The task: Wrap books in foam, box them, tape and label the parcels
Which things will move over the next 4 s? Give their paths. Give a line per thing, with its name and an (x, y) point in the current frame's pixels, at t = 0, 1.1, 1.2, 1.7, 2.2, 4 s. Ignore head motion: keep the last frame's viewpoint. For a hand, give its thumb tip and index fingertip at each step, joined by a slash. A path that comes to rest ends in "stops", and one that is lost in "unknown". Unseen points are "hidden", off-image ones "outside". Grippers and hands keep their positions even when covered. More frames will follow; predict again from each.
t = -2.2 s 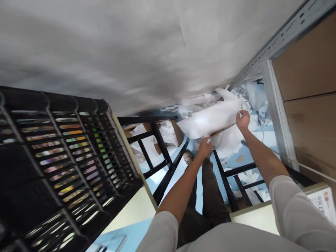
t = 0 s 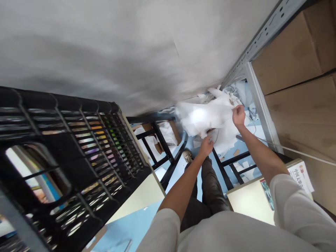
white foam sheet: (216, 116) (293, 230) (289, 238) (264, 222) (263, 212) (257, 209)
white and pink book: (296, 181) (296, 181) (296, 181) (296, 181) (296, 181) (326, 216)
left hand: (213, 140)/(213, 136) (262, 210)/(272, 205) (266, 220)/(273, 213) (248, 220)/(248, 207) (252, 214)/(253, 201) (248, 200)/(261, 188)
right hand: (235, 109)/(235, 108) outside outside (288, 244)/(286, 237) (268, 232)/(264, 222) (323, 231)/(311, 218)

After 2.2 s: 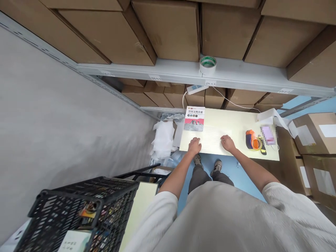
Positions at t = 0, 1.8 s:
white and pink book: (195, 119) (205, 110)
left hand: (199, 144)/(199, 139) (195, 142)/(195, 131)
right hand: (222, 140)/(220, 139) (213, 114)/(213, 115)

